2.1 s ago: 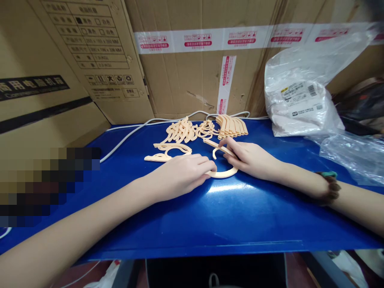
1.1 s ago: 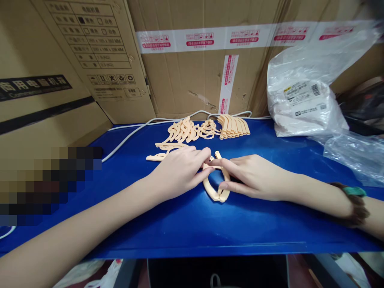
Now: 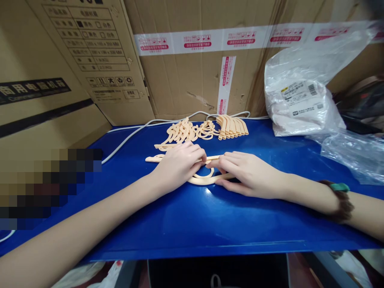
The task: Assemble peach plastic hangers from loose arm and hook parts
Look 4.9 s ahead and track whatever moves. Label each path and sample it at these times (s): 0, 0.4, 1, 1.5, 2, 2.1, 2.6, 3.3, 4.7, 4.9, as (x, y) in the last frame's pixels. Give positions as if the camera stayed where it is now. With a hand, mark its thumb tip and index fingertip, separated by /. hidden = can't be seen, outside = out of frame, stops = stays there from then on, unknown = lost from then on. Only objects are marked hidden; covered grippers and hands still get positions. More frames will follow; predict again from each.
peach folding plastic hanger: (206, 171) (206, 171) (210, 167) (210, 166) (208, 167) (206, 168) (208, 169) (210, 167) (212, 159) (213, 159)
small peach plastic hook piece: hidden hidden hidden (188, 130) (194, 113) (200, 113) (226, 158) (231, 159) (238, 159) (238, 159)
left hand: (202, 161)/(202, 164) (208, 163)/(205, 165) (213, 171)/(213, 169) (213, 172)/(213, 172) (210, 166)/(211, 167) (207, 160)/(208, 158) (213, 160)/(213, 158) (223, 175)/(220, 161) (219, 169)/(217, 171) (220, 170)/(219, 173)
right hand: (219, 182)/(209, 170) (218, 174)/(213, 165) (195, 131)/(199, 134) (185, 131)/(195, 132) (197, 117)/(205, 124) (204, 118)/(211, 124) (235, 154)/(242, 161) (235, 165)/(239, 169) (234, 161)/(244, 172) (234, 163)/(240, 174)

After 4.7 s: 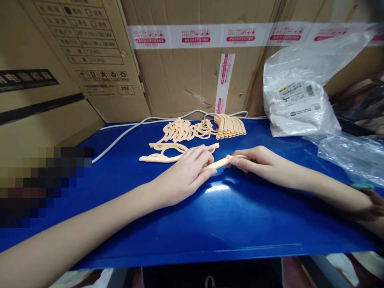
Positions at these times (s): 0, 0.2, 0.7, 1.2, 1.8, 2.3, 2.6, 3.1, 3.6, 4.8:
left hand: (216, 169)/(214, 172) (217, 171)/(216, 173) (215, 173)/(216, 175) (216, 175)/(218, 177) (216, 169)/(223, 161) (215, 170)/(221, 167) (215, 171)/(223, 164) (215, 174)/(223, 171) (216, 169)/(225, 160) (215, 173)/(225, 167)
right hand: (231, 162)/(241, 173) (231, 164)/(237, 175) (233, 166)/(232, 172) (236, 168)/(231, 167) (230, 163)/(239, 171) (228, 162)/(235, 172) (229, 164)/(240, 175) (230, 169)/(243, 175) (229, 160)/(240, 173) (231, 169)/(242, 171)

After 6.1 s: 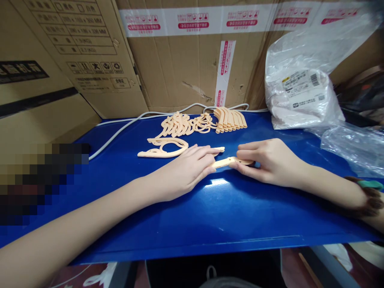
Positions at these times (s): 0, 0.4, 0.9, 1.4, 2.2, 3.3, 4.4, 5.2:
peach folding plastic hanger: (215, 158) (215, 159) (215, 161) (216, 162) (212, 170) (210, 172) (211, 172) (211, 168)
small peach plastic hook piece: (243, 162) (244, 163) (245, 164) (246, 165) (251, 176) (238, 169) (240, 185) (228, 161)
left hand: (215, 169)/(217, 172) (216, 169)/(217, 174) (217, 172)/(219, 177) (217, 172)/(220, 175) (212, 169)/(222, 165) (212, 167)/(216, 151) (212, 168)/(214, 155) (203, 155)/(216, 153)
right hand: (234, 164)/(249, 170) (232, 167)/(253, 171) (230, 171)/(255, 172) (231, 170)/(252, 174) (235, 193)/(257, 185) (231, 195)/(232, 174) (235, 193)/(222, 192) (235, 166)/(225, 167)

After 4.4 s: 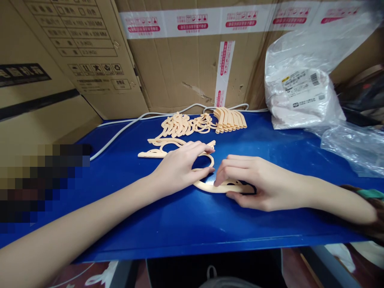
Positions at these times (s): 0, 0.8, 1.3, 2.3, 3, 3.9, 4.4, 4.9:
peach folding plastic hanger: (210, 172) (210, 168) (224, 171) (219, 171) (189, 134) (167, 145) (166, 146) (164, 146)
small peach plastic hook piece: (239, 185) (227, 161) (228, 154) hidden hidden hidden hidden hidden
left hand: (212, 168)/(214, 155) (203, 155)/(215, 154) (205, 166)/(221, 149) (223, 191)/(220, 159) (189, 150)/(192, 122) (164, 154)/(173, 137) (164, 156)/(172, 136) (144, 136)/(148, 130)
right hand: (234, 193)/(222, 192) (234, 166)/(225, 167) (237, 158)/(220, 140) (231, 188)/(213, 147) (235, 159)/(222, 140) (227, 171)/(217, 156) stops

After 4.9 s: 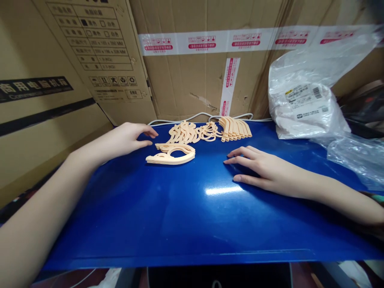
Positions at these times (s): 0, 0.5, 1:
left hand: (155, 143)/(157, 137) (161, 147)/(162, 146) (156, 143)/(159, 140)

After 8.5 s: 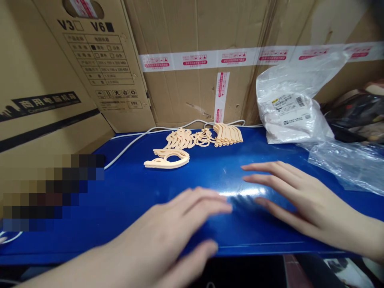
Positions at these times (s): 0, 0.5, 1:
left hand: (214, 227)/(230, 197) (217, 182)/(213, 162) (216, 184)/(213, 163)
right hand: (261, 202)/(244, 186) (222, 182)/(216, 157) unknown

